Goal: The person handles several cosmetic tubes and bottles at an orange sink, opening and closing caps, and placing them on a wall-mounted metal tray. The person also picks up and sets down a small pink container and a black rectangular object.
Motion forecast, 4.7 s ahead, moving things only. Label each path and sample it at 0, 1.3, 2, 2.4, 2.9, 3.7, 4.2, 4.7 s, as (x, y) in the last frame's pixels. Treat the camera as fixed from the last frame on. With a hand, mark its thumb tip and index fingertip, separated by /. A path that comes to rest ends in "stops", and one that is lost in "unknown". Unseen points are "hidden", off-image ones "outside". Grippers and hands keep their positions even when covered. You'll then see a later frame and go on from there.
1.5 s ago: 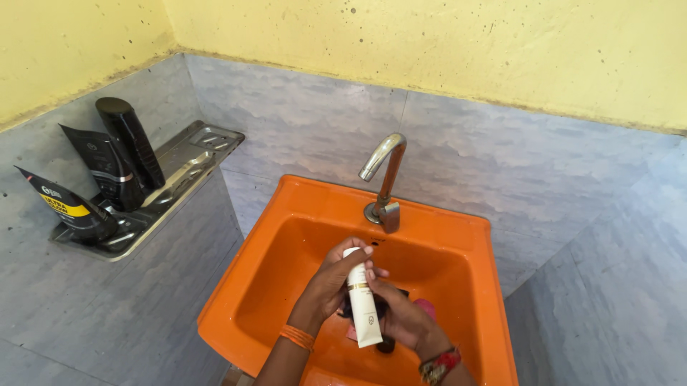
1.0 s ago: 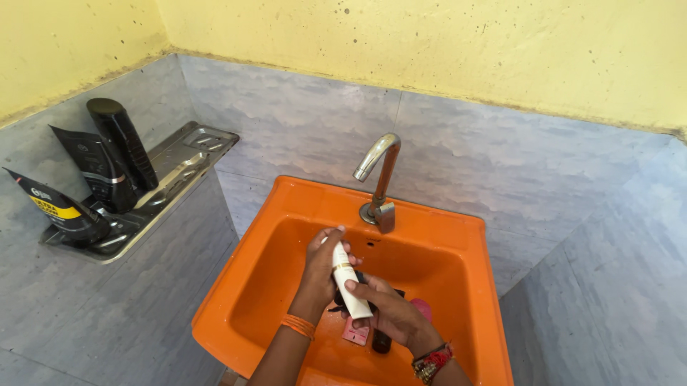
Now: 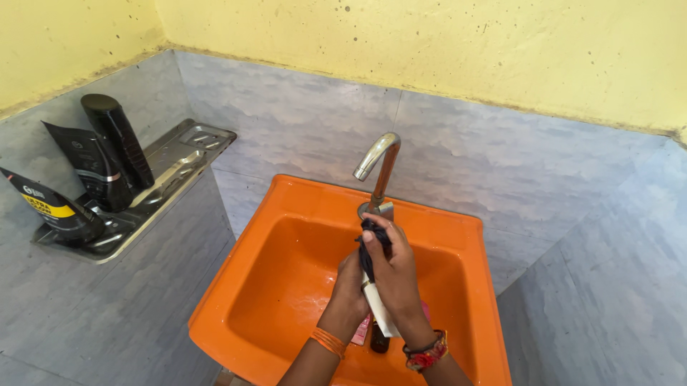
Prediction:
white cosmetic tube: (376, 302) (351, 289) (361, 287) (365, 279) (352, 285) (347, 308) (324, 287) (279, 271)
small dark cloth: (372, 241) (345, 277) (363, 324) (383, 272) (363, 301) (356, 283) (381, 273) (330, 301)
left hand: (362, 244)/(376, 245) (332, 247)/(338, 257) (352, 225)/(345, 233) (367, 244)/(361, 253) (347, 248)/(346, 262) (327, 254)/(328, 269) (333, 241)/(326, 254) (285, 222)/(278, 235)
right hand: (368, 237)/(364, 223) (339, 292)/(341, 258) (378, 286)/(358, 292) (377, 279)/(376, 255) (344, 317)/(345, 294) (344, 278)/(355, 278) (359, 272)/(364, 275) (307, 293)/(313, 280)

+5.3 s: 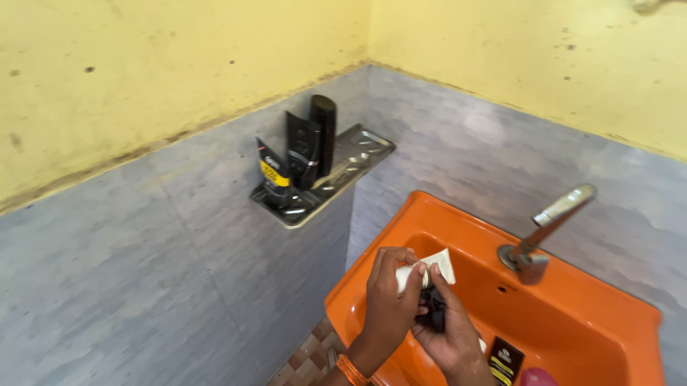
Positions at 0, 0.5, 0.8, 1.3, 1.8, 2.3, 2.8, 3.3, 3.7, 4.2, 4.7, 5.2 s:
white cosmetic tube: (426, 271) (345, 176) (317, 174) (311, 181) stops
small dark cloth: (433, 308) (351, 207) (331, 195) (328, 198) (334, 195) (402, 255) (528, 339) (537, 377) (555, 372) (528, 338) (517, 316) (529, 367)
pink tube with white cap: outside outside outside outside outside outside outside (488, 374) (489, 353) (494, 329) (535, 355) (516, 340)
left hand: (420, 265)/(410, 258) (318, 239)/(304, 230) (302, 222)/(285, 209) (305, 208)/(283, 194) (309, 204)/(278, 190) (367, 241)/(368, 240) (456, 304)/(454, 306) (475, 361)/(462, 346) (473, 351)/(458, 343) (476, 319)/(460, 307) (480, 295)/(507, 302) (475, 296)/(494, 315)
right hand: (436, 269)/(422, 276) (333, 196)/(332, 196) (309, 190)/(306, 184) (306, 198)/(306, 180) (316, 199)/(317, 177) (402, 225)/(394, 235) (518, 320)/(517, 322) (531, 345)/(531, 354) (554, 339)/(542, 347) (540, 320)/(529, 322) (517, 324)/(521, 302) (532, 378)/(528, 357)

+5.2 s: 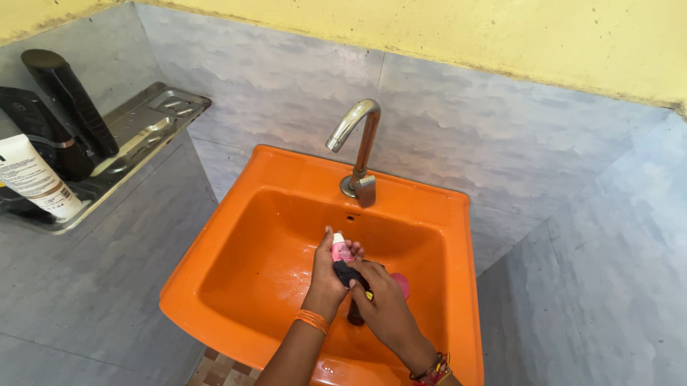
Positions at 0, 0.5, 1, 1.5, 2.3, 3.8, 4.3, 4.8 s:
small dark cloth: (350, 274) (346, 246) (377, 216) (362, 231) (335, 277) (315, 254) (314, 262) (325, 273)
pink tube with white cap: (342, 255) (357, 245) (360, 268) (354, 255) (325, 265) (324, 278) (317, 277) (305, 251)
left hand: (324, 227)/(343, 237) (328, 232)/(364, 229) (365, 258)/(376, 251) (341, 243)/(347, 249) (309, 232)/(325, 241) (316, 248)/(337, 237) (307, 265)/(323, 254) (292, 227)/(306, 227)
right hand: (352, 283)/(349, 266) (334, 246)/(338, 232) (365, 199)/(367, 214) (371, 217)/(360, 217) (327, 279)/(327, 263) (316, 256)/(310, 243) (317, 263)/(308, 256) (313, 278)/(309, 270)

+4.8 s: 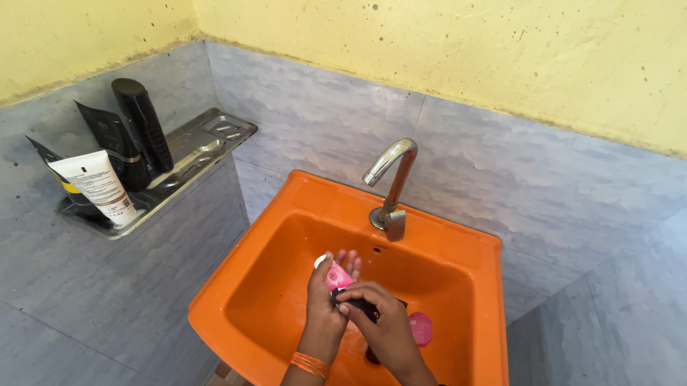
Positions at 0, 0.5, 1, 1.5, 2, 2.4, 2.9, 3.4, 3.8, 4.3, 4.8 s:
small dark cloth: (356, 305) (370, 267) (362, 267) (356, 295) (369, 277) (362, 310) (378, 326) (368, 335) (372, 324) (365, 316) (374, 319)
pink tube with white cap: (338, 280) (360, 290) (349, 278) (344, 281) (368, 312) (348, 325) (374, 338) (360, 338) (370, 343) (361, 334) (371, 338)
left hand: (327, 255)/(339, 256) (350, 258)/(363, 263) (340, 244)/(341, 257) (339, 263)/(344, 272) (367, 287)/(387, 288) (349, 306)/(359, 303) (370, 306)/(385, 311) (349, 310)/(357, 312) (362, 308)/(383, 309) (348, 304)/(347, 307) (365, 296)/(386, 303)
right hand: (345, 308)/(341, 299) (368, 258)/(366, 248) (356, 276)/(348, 261) (355, 301)/(353, 282) (372, 280)/(369, 270) (366, 317)/(358, 310) (379, 328)/(375, 313) (368, 337)/(361, 324) (375, 327)/(367, 309) (367, 323)/(364, 311) (377, 328)/(370, 314)

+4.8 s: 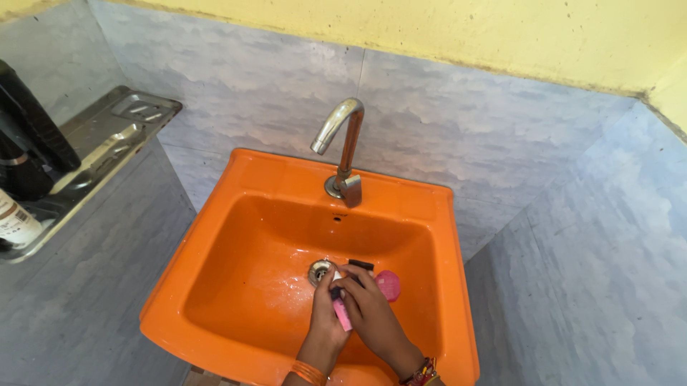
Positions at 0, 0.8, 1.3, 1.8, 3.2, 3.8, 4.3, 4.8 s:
small dark cloth: (340, 288) (345, 316) (338, 292) (340, 313) (344, 292) (342, 302) stops
pink tube with white cap: (340, 306) (330, 301) (334, 303) (321, 296) hidden hidden hidden (334, 326)
left hand: (329, 267)/(350, 269) (316, 278)/(327, 282) (327, 290)/(344, 282) (310, 278)/(325, 282) (320, 283)/(337, 283) (326, 290)/(337, 288) (324, 296)/(338, 299) (324, 293)/(340, 294)
right hand: (344, 297)/(335, 285) (341, 323)/(330, 310) (338, 294)/(334, 285) (338, 318)/(327, 304) (332, 295)/(340, 276) (333, 307)/(334, 290) (337, 316)/(339, 303) (331, 314)/(330, 293)

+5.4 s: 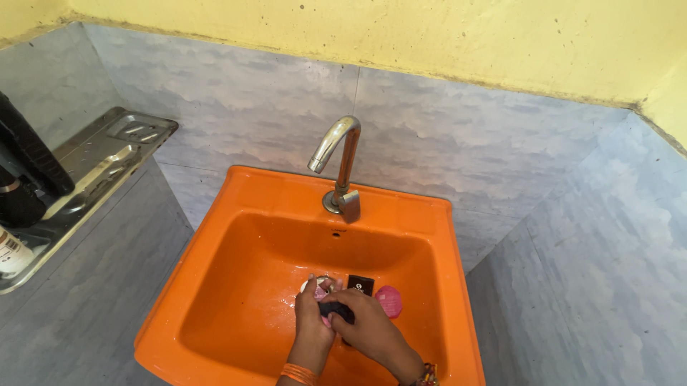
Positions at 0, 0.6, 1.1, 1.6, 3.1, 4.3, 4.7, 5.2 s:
small dark cloth: (337, 311) (330, 271) (327, 290) (311, 314) (105, 169) (173, 187) (258, 221) (339, 245)
pink tube with white cap: (322, 301) (323, 303) (320, 295) (271, 300) (69, 170) outside stops
left hand: (308, 276)/(323, 283) (301, 262)/(321, 278) (298, 265)/(297, 266) (267, 274)/(262, 283) (65, 297)/(62, 295) (97, 286)/(107, 284) (256, 251)/(256, 254) (318, 315)/(293, 285)
right hand: (334, 321)/(327, 304) (321, 270)/(322, 256) (327, 278)/(312, 285) (307, 313)/(295, 312) (81, 173)/(111, 172) (153, 162)/(174, 189) (244, 209)/(249, 224) (328, 228)/(331, 240)

